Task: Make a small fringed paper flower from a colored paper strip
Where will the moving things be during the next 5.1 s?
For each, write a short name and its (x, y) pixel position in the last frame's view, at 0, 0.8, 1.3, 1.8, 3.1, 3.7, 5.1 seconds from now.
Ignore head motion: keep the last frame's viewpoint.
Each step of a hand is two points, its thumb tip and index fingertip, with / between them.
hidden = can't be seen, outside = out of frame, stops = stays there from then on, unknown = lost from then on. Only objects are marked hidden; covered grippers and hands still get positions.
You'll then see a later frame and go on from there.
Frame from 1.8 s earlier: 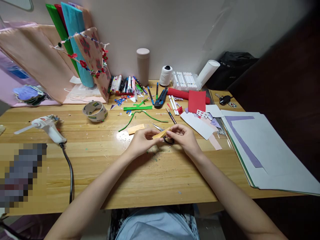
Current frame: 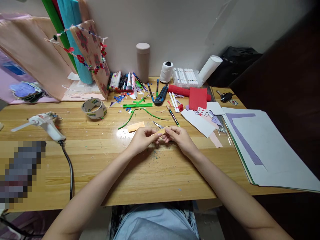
pale orange paper strip: (162, 131) (162, 130) (162, 131) (163, 133) (161, 134) (158, 130) (151, 126)
black-handled scissors: (161, 127) (161, 127) (161, 127) (161, 127) (161, 127) (164, 131) (173, 126)
left hand: (164, 135)/(161, 139) (166, 134)/(162, 138) (166, 136)/(163, 138) (164, 134)/(158, 139) (161, 136)/(158, 139) (159, 129)/(156, 131) (156, 127)/(154, 120)
right hand: (164, 130)/(164, 136) (163, 131)/(165, 136) (166, 128)/(167, 135) (161, 134)/(164, 136) (163, 133)/(167, 139) (166, 127)/(163, 138) (168, 129)/(166, 127)

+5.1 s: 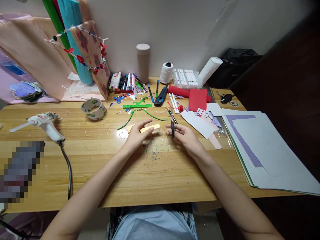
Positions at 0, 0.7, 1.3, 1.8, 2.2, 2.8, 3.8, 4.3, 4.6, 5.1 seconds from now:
black-handled scissors: (173, 127) (165, 133) (160, 140) stops
left hand: (155, 128)/(153, 121) (156, 128)/(151, 134) (152, 127)/(148, 133) stops
right hand: (167, 130)/(166, 128) (167, 130)/(160, 144) (161, 139)/(159, 154) (162, 140)/(158, 154) (162, 140)/(158, 154) (157, 142)/(159, 153) stops

